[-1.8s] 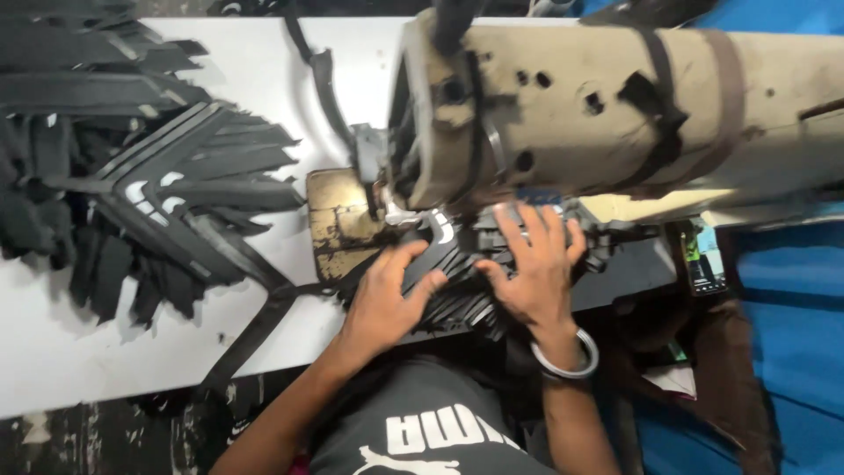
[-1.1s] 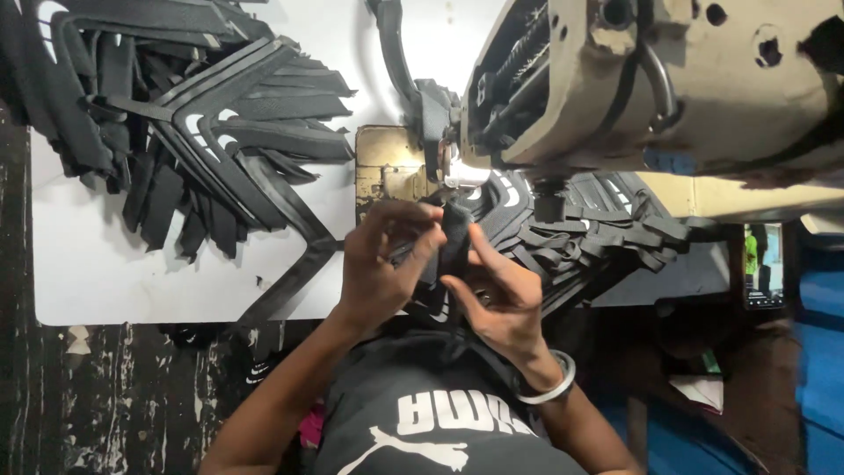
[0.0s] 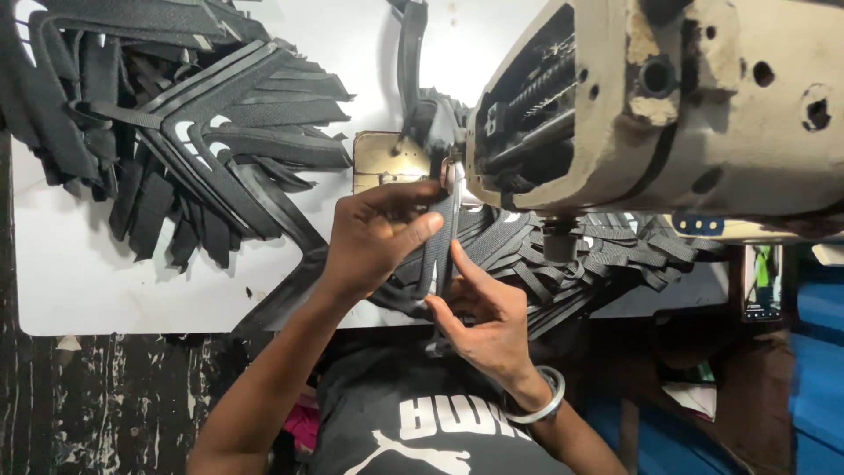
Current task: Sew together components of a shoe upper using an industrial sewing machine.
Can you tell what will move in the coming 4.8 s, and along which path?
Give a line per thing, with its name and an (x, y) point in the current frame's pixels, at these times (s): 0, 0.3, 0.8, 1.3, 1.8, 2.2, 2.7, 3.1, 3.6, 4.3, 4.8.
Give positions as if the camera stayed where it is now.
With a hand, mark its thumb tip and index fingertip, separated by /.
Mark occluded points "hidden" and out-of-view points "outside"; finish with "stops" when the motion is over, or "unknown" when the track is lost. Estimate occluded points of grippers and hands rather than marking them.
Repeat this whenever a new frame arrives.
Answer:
black V-shaped strap with white logo: (435, 270) (433, 260) (435, 214) (458, 176) (455, 166) (444, 163) (448, 172) (442, 172) (422, 138) (442, 51) (441, 59)
black V-shaped strap with white logo: hidden hidden hidden hidden hidden hidden hidden hidden hidden (477, 229) (490, 214)
left hand: (434, 219)/(436, 191) (433, 197)/(434, 172) (427, 220)/(422, 204) (442, 182)/(445, 172) (438, 195)/(436, 176) (435, 181)/(438, 159) (435, 196)/(449, 174) (437, 188)/(431, 157) (429, 251)/(421, 208) (434, 167)/(431, 122) (467, 251)/(468, 225)
right hand: (430, 302)/(455, 239) (439, 284)/(453, 237) (458, 258)/(459, 217) (493, 246)/(470, 193) (531, 228)/(532, 230) (683, 262)/(731, 253) (732, 290)/(815, 272) (476, 259)/(495, 220) (442, 280)/(449, 252) (484, 264)/(493, 236) (516, 227)/(522, 213)

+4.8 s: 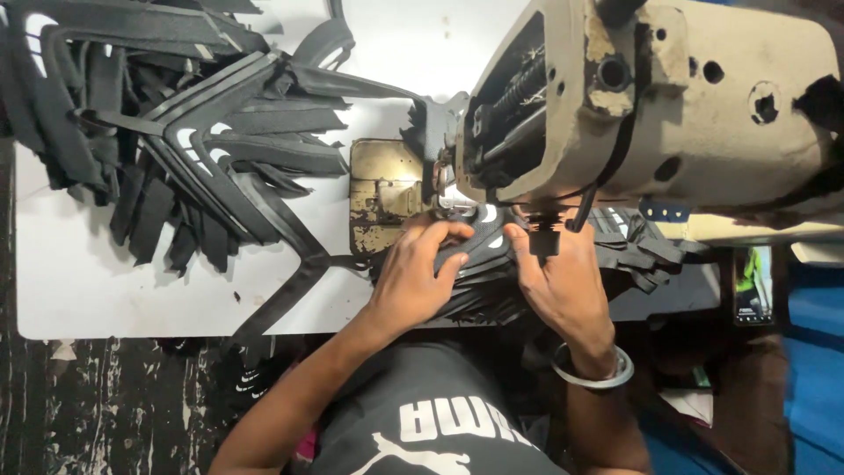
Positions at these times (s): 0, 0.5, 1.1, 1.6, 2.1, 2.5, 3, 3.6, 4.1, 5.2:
black V-shaped strap with white logo: (485, 218) (468, 301) (422, 282) (422, 262) (434, 212) (441, 191) (437, 176) (433, 183) (433, 180) (417, 92)
left hand: (464, 255)/(464, 230) (455, 305)/(463, 273) (423, 204)/(424, 181) (420, 234)/(421, 220) (426, 208)/(417, 196) (431, 199)/(435, 189) (430, 196)/(426, 180) (428, 180)/(436, 164) (431, 199)/(430, 172) (426, 211)/(422, 166)
right hand: (510, 230)/(516, 217) (479, 293)/(498, 250) (425, 274)/(445, 217) (425, 286)/(443, 234) (455, 247)/(453, 221) (508, 243)/(471, 190) (545, 207)/(551, 200) (691, 271)/(764, 262) (546, 266)/(576, 247) (440, 282)/(442, 248)

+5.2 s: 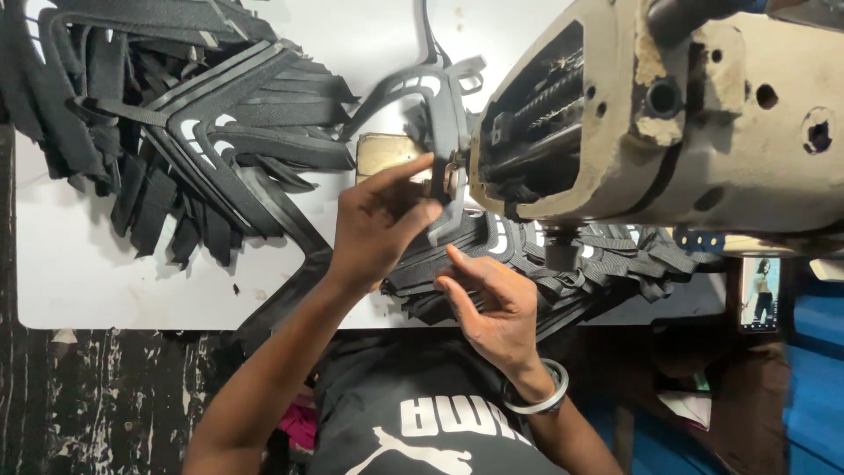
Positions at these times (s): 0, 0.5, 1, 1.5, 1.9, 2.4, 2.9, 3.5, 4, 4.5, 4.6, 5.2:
black V-shaped strap with white logo: (433, 86) (445, 66) (445, 66) (445, 66) (445, 66) (445, 66) hidden hidden hidden hidden hidden hidden
black V-shaped strap with white logo: (498, 241) (498, 241) (501, 278) (500, 294) (437, 295) (421, 289) (434, 249) (443, 198) (447, 177) (440, 179) (441, 178) (440, 172)
left hand: (434, 208)/(432, 161) (451, 224)/(445, 221) (467, 298)/(476, 276) (466, 318)/(470, 301) (436, 226)/(432, 198) (432, 207)/(432, 176) (430, 233)/(430, 220) (435, 182)/(433, 168) (438, 200)/(439, 182) (430, 179)/(437, 164) (434, 178)/(442, 163) (436, 185)/(436, 156)
right hand: (446, 283)/(449, 248) (533, 240)/(540, 221) (520, 244)/(533, 248) (516, 267)/(530, 227) (440, 278)/(458, 231) (425, 284)/(450, 225) (441, 264)/(455, 220) (474, 241)/(464, 215) (517, 230)/(499, 215) (753, 275)/(782, 290) (722, 270)/(783, 281) (553, 253)/(584, 242)

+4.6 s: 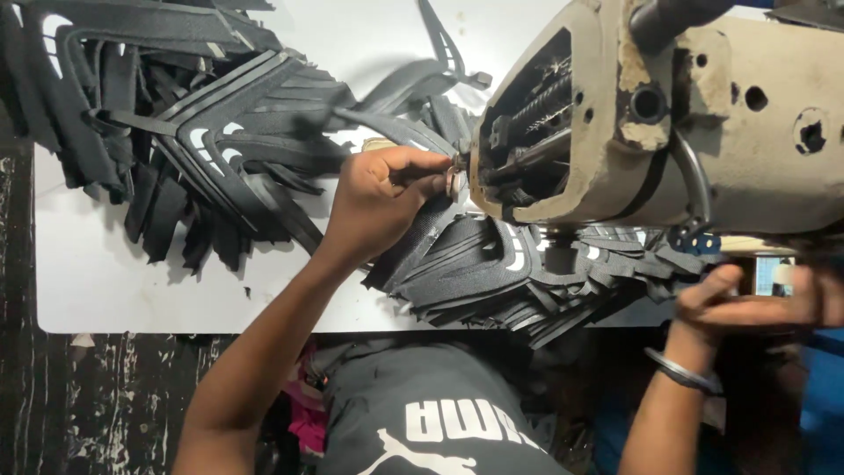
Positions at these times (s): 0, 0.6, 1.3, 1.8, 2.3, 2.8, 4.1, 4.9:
black V-shaped strap with white logo: (450, 178) (448, 174) (436, 119) (448, 70) (444, 75) (444, 75) hidden hidden
black V-shaped strap with white logo: (516, 259) (516, 259) (516, 259) (508, 231) (445, 296) (433, 279) (442, 192) (450, 166)
left hand: (444, 178)/(451, 163) (446, 185)/(445, 156) (437, 250)/(433, 206) (443, 173)/(436, 124) (442, 240)/(435, 217) (435, 205)/(437, 177) (440, 181)/(435, 170) (443, 194)/(439, 174)
right hand: (743, 261)/(809, 271) (565, 249)/(596, 237) (454, 276)/(462, 245) (503, 207)/(525, 199) (450, 311)/(474, 260) (435, 295)/(458, 232) (480, 238)/(468, 209) (576, 236)/(575, 223)

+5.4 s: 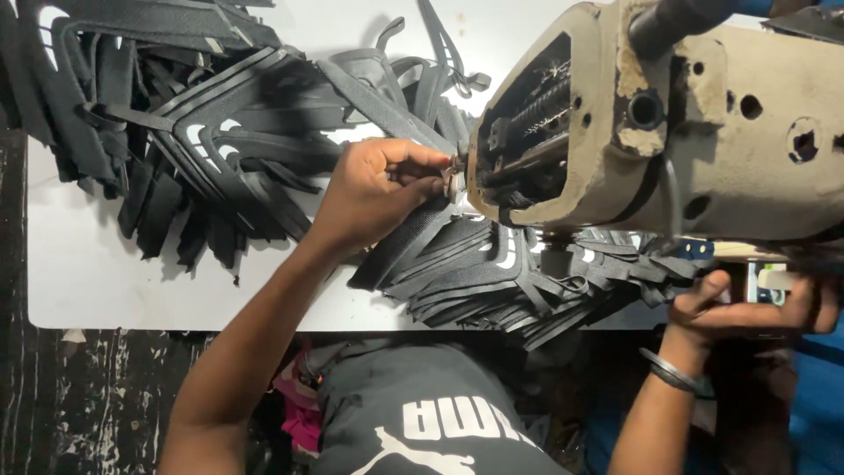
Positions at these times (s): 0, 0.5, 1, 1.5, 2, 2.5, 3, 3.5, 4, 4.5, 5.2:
black V-shaped strap with white logo: (450, 178) (446, 180) (428, 163) (421, 117) (426, 101) (426, 101) (426, 101) (426, 101) (426, 101) hidden hidden
black V-shaped strap with white logo: (508, 257) (508, 257) (508, 257) (508, 257) (508, 257) (515, 320) (451, 300) (434, 294) (436, 258) (444, 209) (451, 180)
left hand: (440, 183)/(449, 163) (436, 190)/(448, 163) (430, 224)/(419, 180) (429, 231)/(425, 183) (434, 196)/(433, 191) (478, 339)/(481, 319) (439, 229)/(441, 208) (438, 209)/(440, 183) (433, 232)/(435, 220) (435, 204)/(429, 191) (442, 205)/(443, 186)
right hand: (726, 275)/(799, 276) (675, 265)/(721, 247) (438, 274)/(449, 240) (448, 279)/(448, 249) (547, 244)/(558, 231) (526, 269)/(532, 243) (455, 280)/(467, 232) (440, 282)/(459, 229) (441, 279)/(457, 234) (459, 248)/(459, 220) (517, 232)/(481, 200)

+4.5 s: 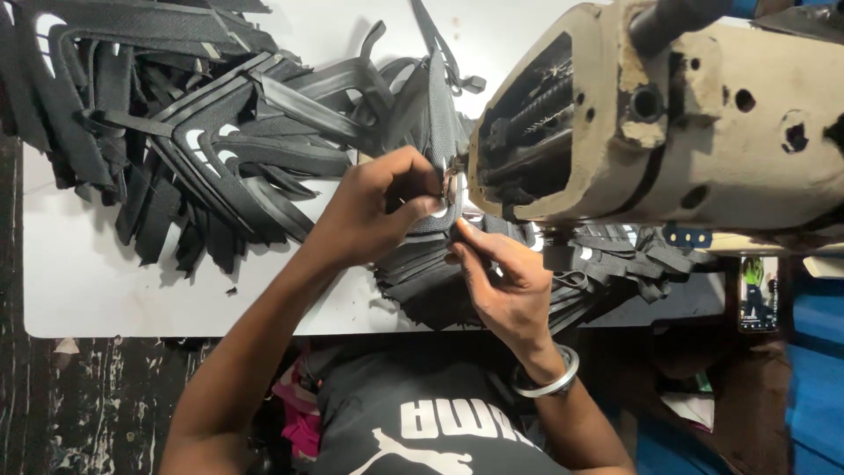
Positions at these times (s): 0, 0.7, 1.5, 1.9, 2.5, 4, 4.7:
black V-shaped strap with white logo: (443, 211) (449, 183) (448, 178) (448, 178) (437, 150) (436, 112) (436, 112)
black V-shaped strap with white logo: (508, 259) (508, 259) (508, 259) (508, 259) (508, 259) (572, 297) (457, 314)
left hand: (434, 206)/(427, 193) (440, 207)/(440, 188) (438, 183)/(447, 164) (433, 200)/(445, 174) (432, 221)/(426, 186) (484, 316)/(490, 297) (445, 233)/(434, 201)
right hand: (458, 250)/(458, 222) (514, 233)/(478, 202) (700, 278)/(781, 271) (790, 301)/(812, 288) (442, 273)/(451, 242) (511, 262)/(521, 244) (447, 286)/(462, 238)

